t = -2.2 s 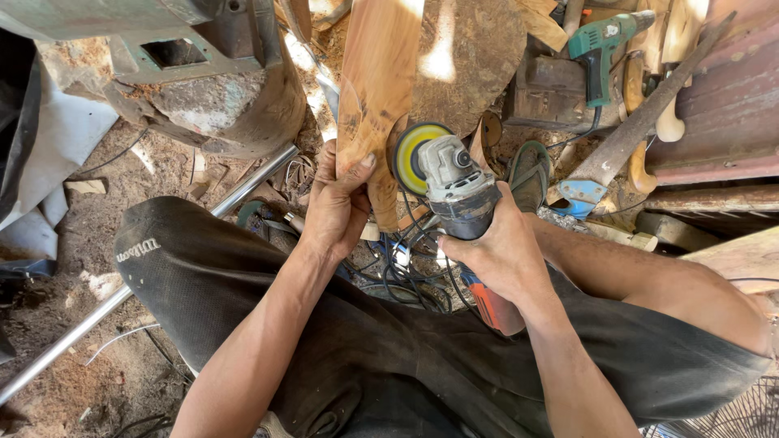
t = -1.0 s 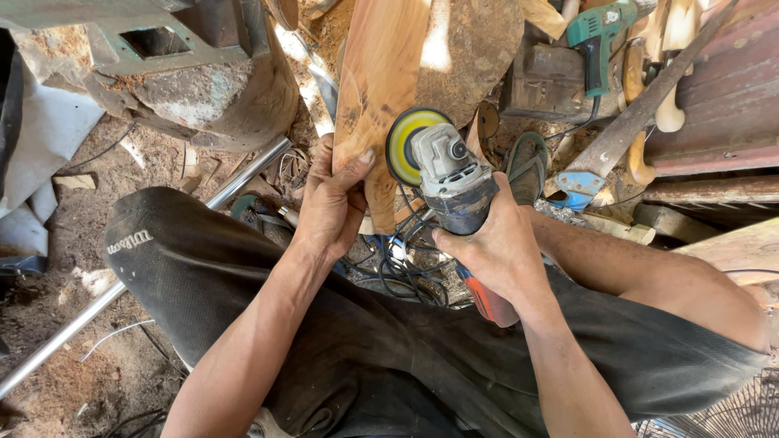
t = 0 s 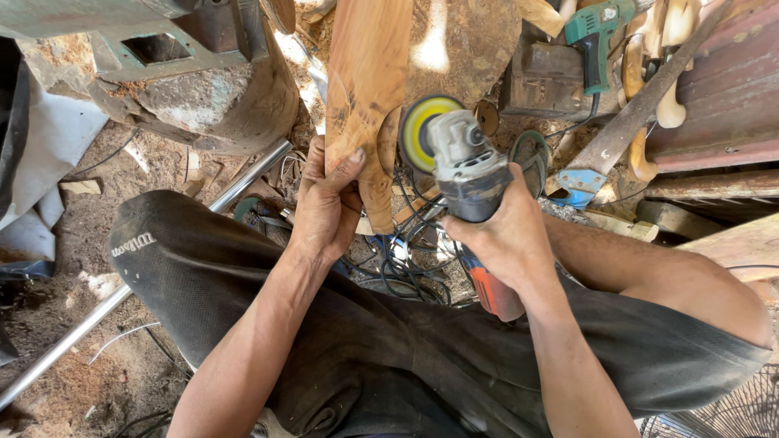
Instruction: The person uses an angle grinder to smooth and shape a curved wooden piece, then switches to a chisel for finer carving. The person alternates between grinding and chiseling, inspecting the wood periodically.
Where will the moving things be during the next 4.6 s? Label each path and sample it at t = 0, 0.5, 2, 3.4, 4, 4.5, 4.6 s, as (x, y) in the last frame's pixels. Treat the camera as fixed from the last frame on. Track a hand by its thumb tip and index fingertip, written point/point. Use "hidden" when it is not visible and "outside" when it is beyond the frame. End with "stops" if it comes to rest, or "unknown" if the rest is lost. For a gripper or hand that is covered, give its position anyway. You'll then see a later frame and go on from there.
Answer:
angle grinder with orange and black body: (473, 192) (456, 199) (518, 164) (492, 72) (488, 35) (492, 40) (493, 46)
curved carved wooden piece: (368, 75) (369, 73) (401, 72) (401, 72) (414, 71) (420, 59) (422, 63)
left hand: (356, 153)/(340, 146) (359, 156)/(345, 142) (474, 306)/(475, 273) (366, 151)/(345, 125) (381, 151)/(385, 137) stops
right hand: (444, 223)/(479, 175) (430, 231)/(469, 169) (502, 163)/(497, 156) (470, 86)/(472, 90) (470, 49)/(480, 40) (468, 76)/(487, 65) (470, 78)/(499, 66)

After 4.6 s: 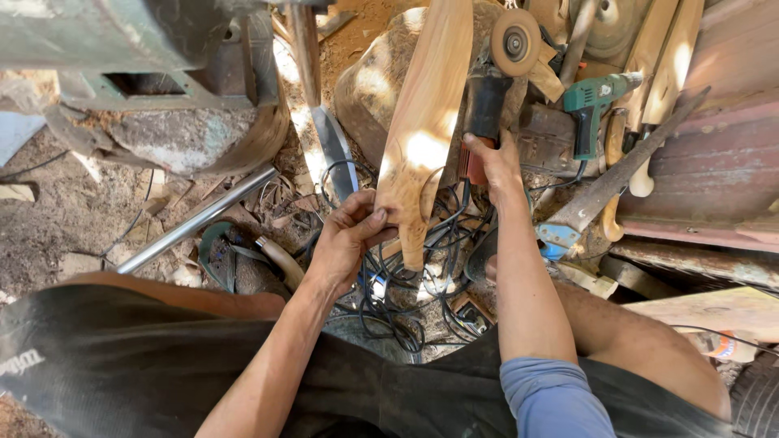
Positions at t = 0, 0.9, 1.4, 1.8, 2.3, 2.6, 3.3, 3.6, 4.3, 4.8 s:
angle grinder with orange and black body: (488, 103) (480, 120) stops
curved carved wooden piece: (425, 119) (551, 120) (463, 185) (457, 193) (346, 244) (344, 228) (405, 151) (394, 175) (176, 91) (201, 113)
metal chisel: hidden hidden hidden hidden hidden hidden hidden (509, 108) hidden outside
left hand: (382, 210)/(388, 198) (412, 337)/(437, 326) (403, 316)/(417, 280) (396, 308)/(419, 266) (313, 267)/(372, 257) (322, 239)/(383, 245) (386, 173)/(429, 187) (371, 179)/(433, 195) (54, 194)/(194, 146) (70, 215)/(196, 176)
right hand: (467, 135)/(493, 125) (602, 153)/(586, 121) (518, 198)/(498, 169) (495, 197)/(478, 172) (467, 240)/(454, 238) (483, 232)/(478, 235) (475, 139)/(483, 132) (496, 134)/(503, 119) unknown

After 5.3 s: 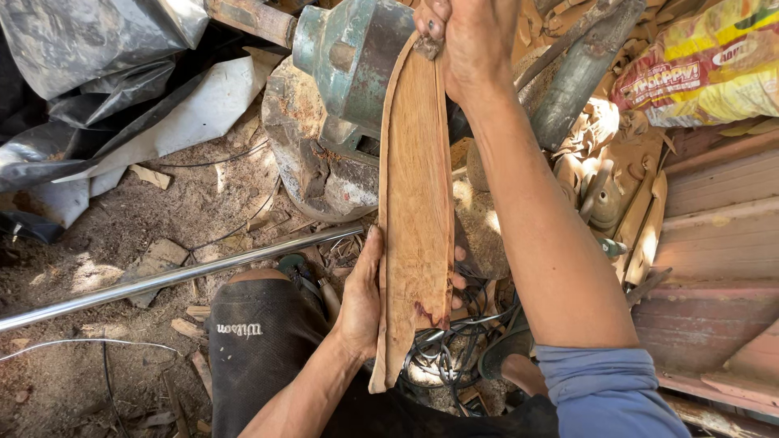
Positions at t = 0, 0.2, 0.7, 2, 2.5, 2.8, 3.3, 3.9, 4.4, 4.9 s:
curved carved wooden piece: (416, 195) (415, 193) (419, 168) (421, 198) (457, 198) (480, 226) (460, 204) (434, 330) (444, 332) (445, 325)
metal chisel: (433, 30) (432, 30) (426, 233) (440, 75) (664, 325) (465, 329) (400, 343) (538, 331) (501, 293) (501, 277)
left hand: (370, 227)/(451, 237) (368, 225)/(449, 234) (362, 229)/(420, 222) (373, 231)/(450, 241) (408, 277)/(464, 267) (426, 270)/(476, 279) (405, 257)/(465, 263) (436, 334)/(433, 319) (449, 335)/(443, 320) (448, 335)/(438, 318)
right hand: outside/(447, 12) outside/(449, 7) (370, 210)/(391, 225) (464, 32)/(449, 61) (705, 303)/(697, 286) (449, 326)/(452, 317) (400, 346)/(410, 335) (536, 328)/(546, 331) (503, 302)/(504, 291) (512, 285)/(504, 282)

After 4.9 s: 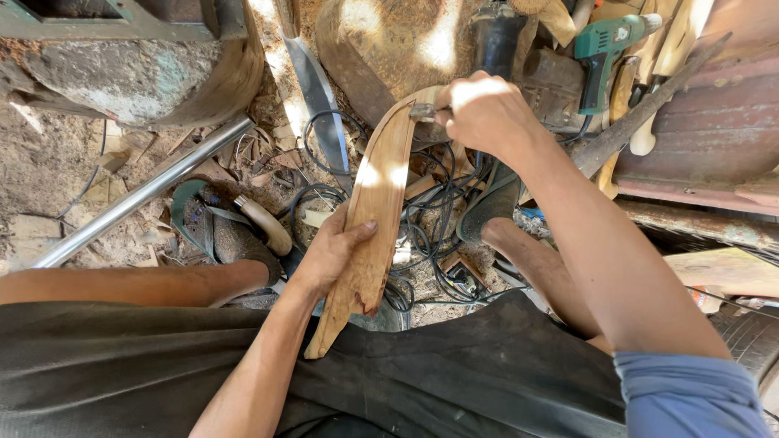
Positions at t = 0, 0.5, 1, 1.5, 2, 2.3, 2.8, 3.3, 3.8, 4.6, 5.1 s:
curved carved wooden piece: (375, 209) (373, 205) (418, 135) (316, 210) (333, 196) (338, 206) (357, 206) (373, 203) (386, 197) (398, 200) (407, 188)
metal chisel: (436, 114) (434, 124) (462, 103) (334, 160) (308, 279) (308, 290) (315, 287) (316, 300) (334, 304) (334, 285) (336, 283)
left hand: (376, 224)/(370, 200) (372, 229)/(366, 209) (408, 199)/(411, 174) (241, 205)/(258, 174) (155, 200)/(231, 191) (156, 212)/(237, 212) (208, 222)/(271, 227) (203, 225)/(274, 230) (209, 224)/(276, 224) (244, 231)/(302, 228) (265, 230)/(307, 221)
right hand: (454, 121)/(444, 120) (437, 131)/(438, 121) (446, 105)/(445, 107) (344, 172)/(332, 138) (308, 298)/(309, 249) (305, 303)/(303, 259) (309, 297)/(305, 267) (311, 302)/(307, 275) (333, 298)/(322, 277) (334, 297)/(331, 271) (335, 300)/(339, 275)

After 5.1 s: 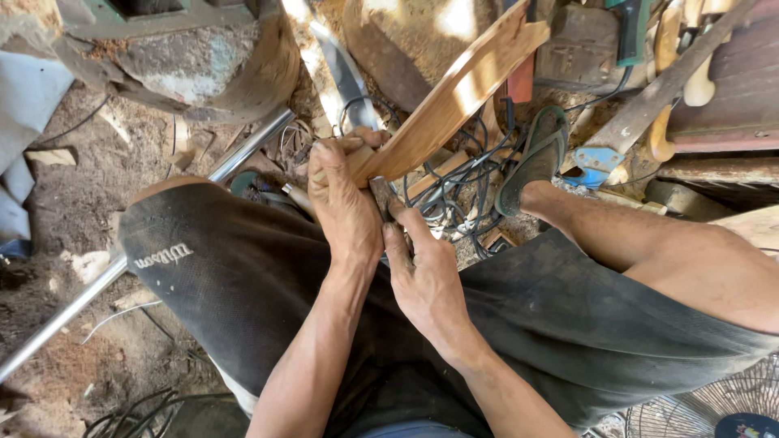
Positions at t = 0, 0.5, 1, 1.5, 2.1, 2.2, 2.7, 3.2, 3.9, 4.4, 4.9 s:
curved carved wooden piece: (453, 100) (455, 100) (459, 99) (465, 97) (464, 91) (462, 90) (463, 96) (471, 95) (420, 78) hidden hidden
metal chisel: (389, 213) (416, 204) (401, 205) (395, 199) (399, 199) (413, 215) (410, 199) (402, 201) (512, 214) outside outside
left hand: (325, 145)/(361, 146) (304, 143)/(352, 144) (309, 145)/(356, 151) (321, 147)/(359, 154) (317, 146)/(361, 148) (312, 147)/(356, 146) (314, 146)/(358, 146) (326, 150)/(365, 151) (135, 193)/(233, 175) outside outside
right hand: (389, 227)/(391, 207) (416, 217)/(413, 189) (402, 223)/(402, 202) (394, 213)/(392, 194) (406, 215)/(403, 195) (416, 208)/(401, 200) (408, 217)/(409, 191) (399, 217)/(400, 197) (502, 232)/(517, 169) outside outside

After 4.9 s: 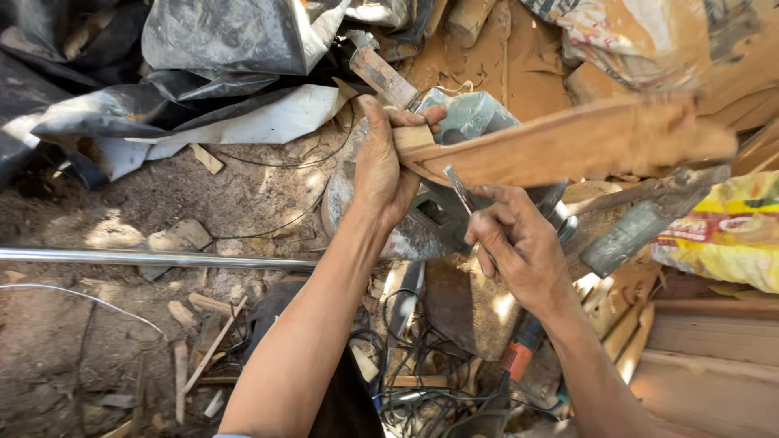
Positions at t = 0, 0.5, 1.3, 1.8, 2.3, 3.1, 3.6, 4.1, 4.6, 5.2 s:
curved carved wooden piece: (560, 144) (526, 160) (518, 146) (521, 148) (521, 150) (527, 157) (528, 160) (523, 147) (529, 155) (530, 160)
metal chisel: (470, 207) (450, 185) (433, 174) (429, 176) (426, 172) (431, 175) (441, 174) (423, 174) (437, 169) (443, 169)
left hand: (359, 99)/(409, 119) (331, 75)/(403, 103) (323, 78)/(385, 100) (328, 82)/(387, 103) (332, 84)/(390, 102) (336, 95)/(394, 114) (336, 91)/(398, 113) (332, 94)/(388, 112) (334, 89)/(395, 110) (336, 87)/(393, 110)
right hand: (475, 214)/(472, 186) (460, 194)/(452, 189) (442, 189)/(439, 175) (440, 195)/(438, 177) (436, 191)/(437, 173) (447, 198)/(443, 182) (449, 187)/(451, 181) (439, 201)/(433, 181) (456, 186)/(458, 178) (460, 178)/(459, 174)

